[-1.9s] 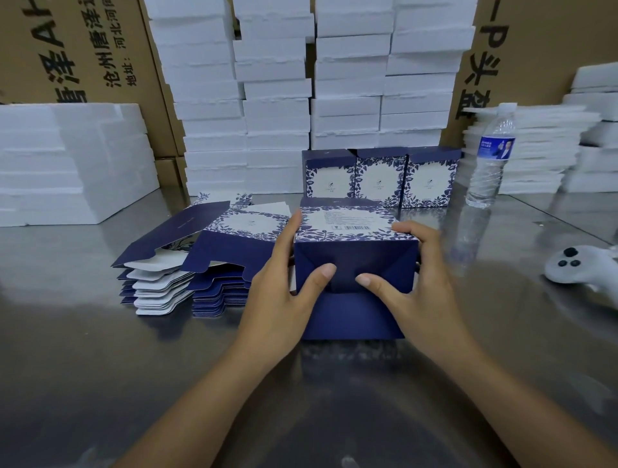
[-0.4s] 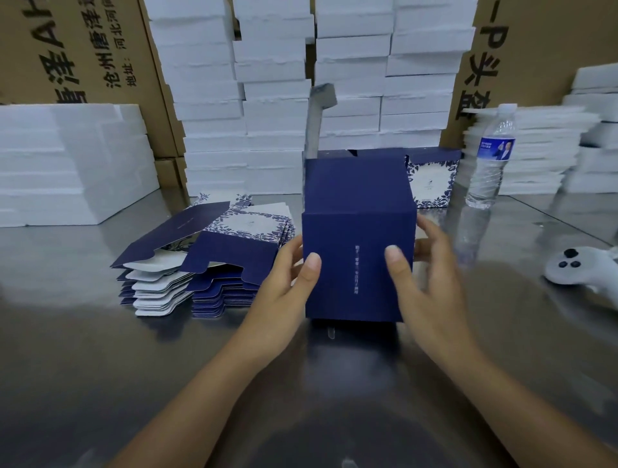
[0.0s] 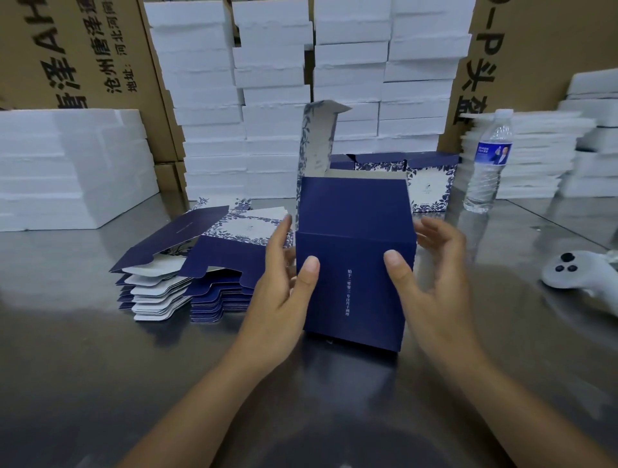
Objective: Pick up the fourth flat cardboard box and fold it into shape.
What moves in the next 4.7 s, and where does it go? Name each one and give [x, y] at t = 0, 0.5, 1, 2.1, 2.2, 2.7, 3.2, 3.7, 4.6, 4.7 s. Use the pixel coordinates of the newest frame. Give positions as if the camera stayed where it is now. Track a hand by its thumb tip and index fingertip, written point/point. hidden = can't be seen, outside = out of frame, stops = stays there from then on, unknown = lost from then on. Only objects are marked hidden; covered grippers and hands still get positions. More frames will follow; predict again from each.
navy floral cardboard box: [353, 261] [361, 265] [353, 250] [368, 233] [369, 234] [364, 236] [348, 269] [345, 271] [350, 275] [350, 275]
left hand: [318, 253]/[293, 208] [327, 257]/[300, 208] [311, 249]/[284, 189] [351, 279]/[345, 204] [338, 266]/[331, 201] [358, 267]/[328, 194] [324, 253]/[321, 205] [323, 253]/[329, 246] [301, 242]/[303, 258] [301, 244]/[304, 258]
right hand: [392, 253]/[416, 218] [359, 262]/[374, 266] [338, 287]/[331, 286] unknown

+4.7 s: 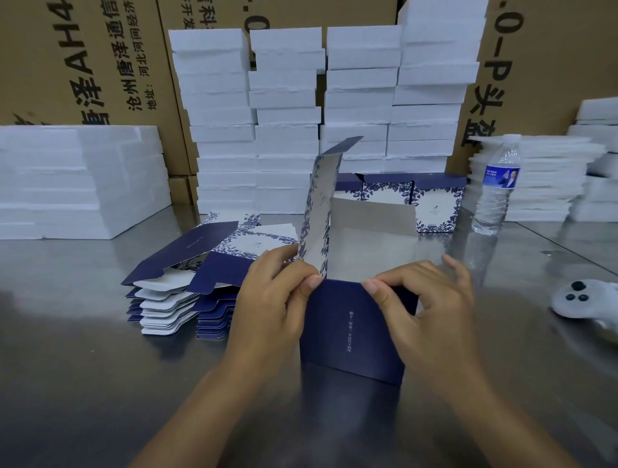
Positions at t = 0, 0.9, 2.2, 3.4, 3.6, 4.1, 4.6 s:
navy floral cardboard box: [355, 299] [354, 298] [356, 305] [376, 319] [376, 318] [377, 317] [367, 307]
left hand: [308, 267]/[311, 280] [295, 267]/[299, 262] [276, 263]/[308, 267] [323, 276]/[332, 277] [323, 275]/[331, 280] [324, 278]/[334, 278] [326, 279]/[331, 272]
right hand: [369, 276]/[369, 291] [398, 276]/[399, 301] [395, 258]/[391, 281] [380, 241]/[390, 253] [387, 252]/[420, 272] [394, 257]/[410, 276] [401, 261]/[402, 282]

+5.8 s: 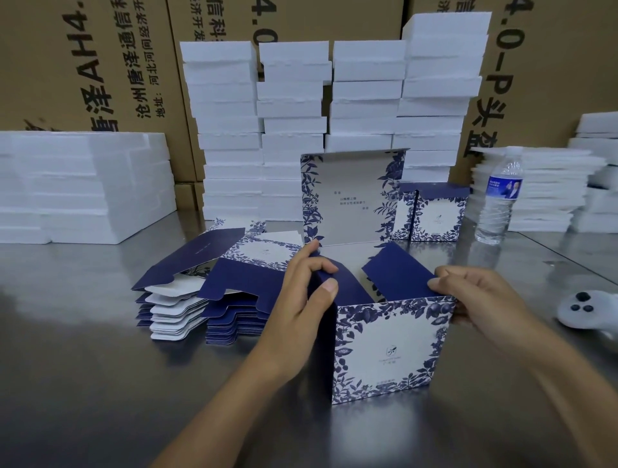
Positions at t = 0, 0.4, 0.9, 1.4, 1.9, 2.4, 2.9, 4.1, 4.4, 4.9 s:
navy floral cardboard box: [379, 317] [379, 317] [376, 319] [378, 331] [380, 342] [388, 341] stops
left hand: [330, 284]/[343, 276] [326, 284]/[339, 272] [322, 284]/[300, 229] [324, 279]/[342, 265] [325, 276]/[339, 274] [355, 248]/[360, 259] [355, 255]/[359, 264] [338, 247]/[340, 267] [336, 247]/[332, 269] [336, 241]/[334, 248]
right hand: [418, 280]/[450, 297] [409, 290]/[456, 304] [435, 294]/[445, 291] [444, 255]/[408, 236] [395, 231]/[385, 251] [357, 251]/[357, 260] [370, 255]/[373, 265] [394, 251]/[394, 262] [401, 250]/[397, 261] unknown

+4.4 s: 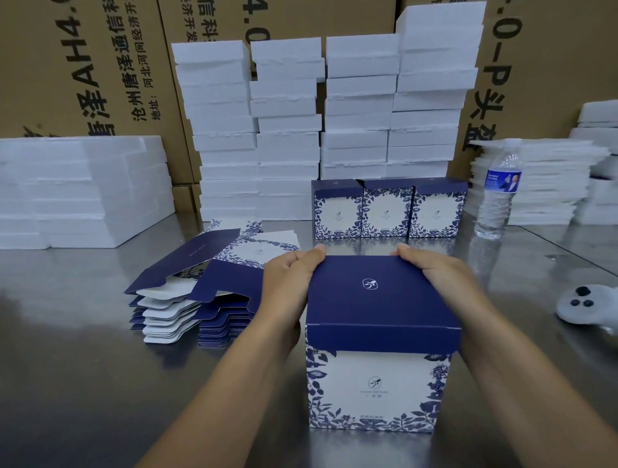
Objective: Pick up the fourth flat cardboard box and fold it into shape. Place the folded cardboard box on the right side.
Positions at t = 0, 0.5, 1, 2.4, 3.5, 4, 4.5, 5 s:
navy floral cardboard box: [375, 341] [378, 339] [370, 325] [360, 299] [357, 297] [355, 292] [383, 231] hidden
left hand: [326, 246]/[321, 269] [326, 240]/[324, 248] [369, 306]/[356, 289] [331, 275]/[340, 270] [318, 271]/[329, 252] [331, 277]/[324, 249] [321, 287]/[322, 265] unknown

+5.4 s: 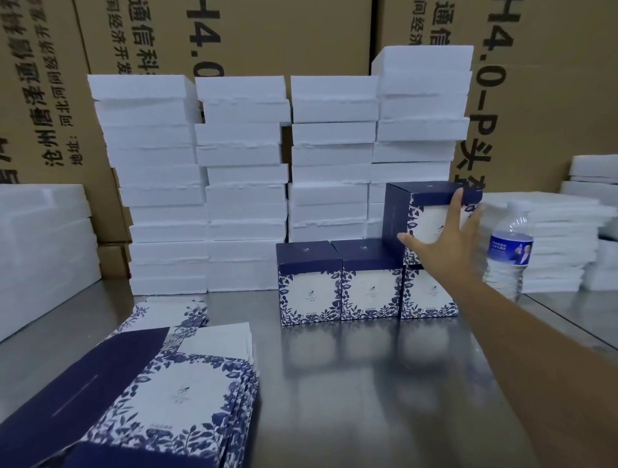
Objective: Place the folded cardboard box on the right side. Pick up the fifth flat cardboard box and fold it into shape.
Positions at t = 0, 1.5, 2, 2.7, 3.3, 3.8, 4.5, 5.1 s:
navy floral cardboard box: [126, 396] [126, 396] [125, 400] [122, 411] outside [332, 410] [342, 446] outside

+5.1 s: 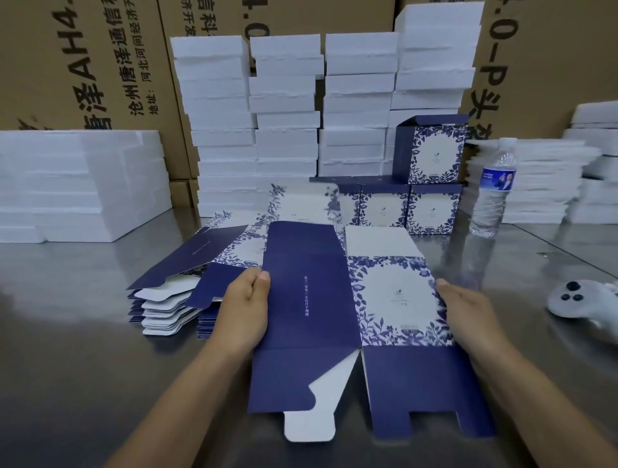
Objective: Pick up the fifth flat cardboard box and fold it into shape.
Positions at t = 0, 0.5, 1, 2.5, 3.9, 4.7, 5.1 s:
navy floral cardboard box: [353, 302] [363, 328] [366, 349] [353, 321] [337, 291] [343, 270] [352, 251]
left hand: [264, 268]/[266, 293] [264, 263]/[266, 291] [266, 260]/[282, 289] [316, 296]/[267, 254] [246, 256]/[246, 290] [254, 255]/[268, 287] [258, 260]/[263, 290]
right hand: [436, 276]/[421, 301] [429, 278]/[415, 295] [434, 275]/[420, 298] [439, 260]/[413, 284] [417, 277]/[407, 308] [424, 279]/[413, 310] [434, 272]/[421, 306]

